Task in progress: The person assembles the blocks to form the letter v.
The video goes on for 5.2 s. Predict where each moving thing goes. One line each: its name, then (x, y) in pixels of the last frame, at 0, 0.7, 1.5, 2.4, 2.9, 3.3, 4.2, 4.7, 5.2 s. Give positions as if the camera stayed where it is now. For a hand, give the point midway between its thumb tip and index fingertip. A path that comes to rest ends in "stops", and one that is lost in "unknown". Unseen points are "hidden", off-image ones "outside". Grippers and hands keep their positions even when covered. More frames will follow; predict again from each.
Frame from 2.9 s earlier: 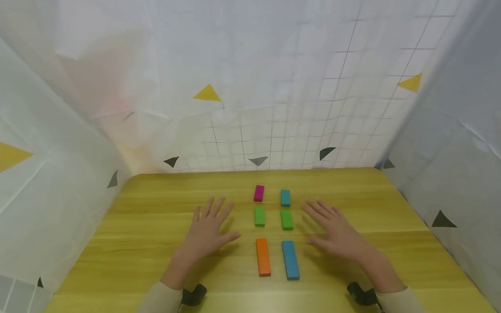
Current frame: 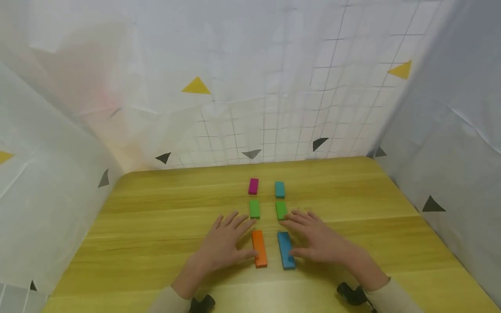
left hand: (263, 236) (266, 244) (270, 248) stops
right hand: (289, 238) (287, 245) (287, 249) (286, 251) stops

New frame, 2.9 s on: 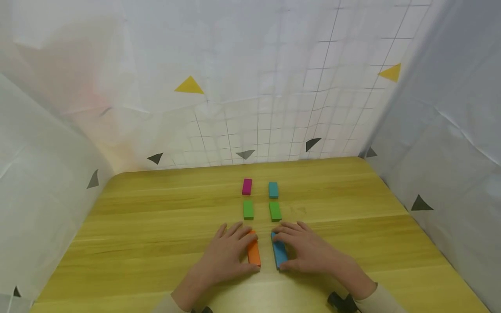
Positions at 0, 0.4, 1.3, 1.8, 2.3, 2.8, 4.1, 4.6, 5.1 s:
long orange block: (254, 250) (254, 250) (253, 250) (253, 247) (254, 246) (256, 248) (254, 254) (258, 257) (259, 260)

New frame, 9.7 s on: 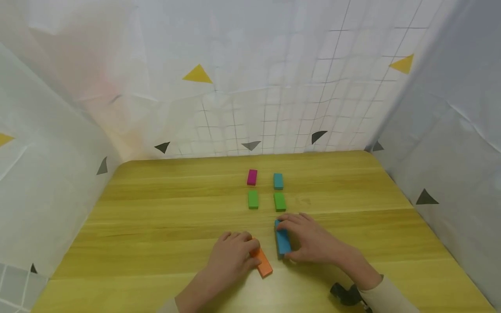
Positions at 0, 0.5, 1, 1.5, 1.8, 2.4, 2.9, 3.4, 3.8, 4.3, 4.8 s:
long blue block: (283, 237) (283, 235) (285, 232) (287, 232) (287, 234) (286, 237) (285, 240) (285, 243) (285, 245) (283, 249) (283, 252)
right hand: (286, 244) (287, 242) (287, 239) (290, 239) (290, 242) (288, 246) (286, 249) (287, 252) (287, 254) (286, 258) (286, 260)

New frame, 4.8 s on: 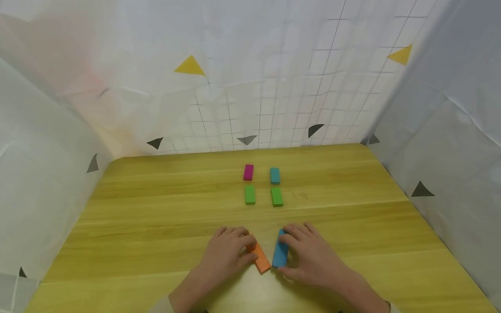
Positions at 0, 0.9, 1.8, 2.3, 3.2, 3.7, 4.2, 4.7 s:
left hand: (260, 255) (261, 255) (261, 255) (261, 255) (260, 255) (262, 255) (267, 257) (275, 268)
right hand: (284, 257) (284, 257) (283, 258) (283, 258) (286, 253) (287, 250) (286, 244) (288, 237)

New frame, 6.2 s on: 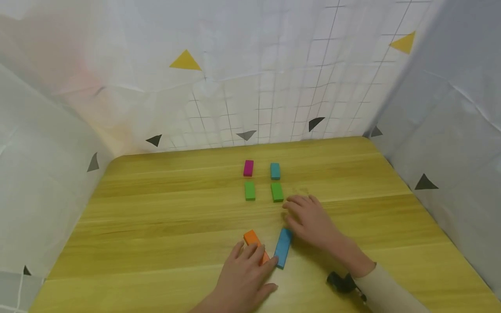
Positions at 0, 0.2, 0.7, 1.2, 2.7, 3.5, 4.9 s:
right hand: (289, 212) (290, 210) (289, 200) (283, 194) (283, 195) (281, 195) (289, 197)

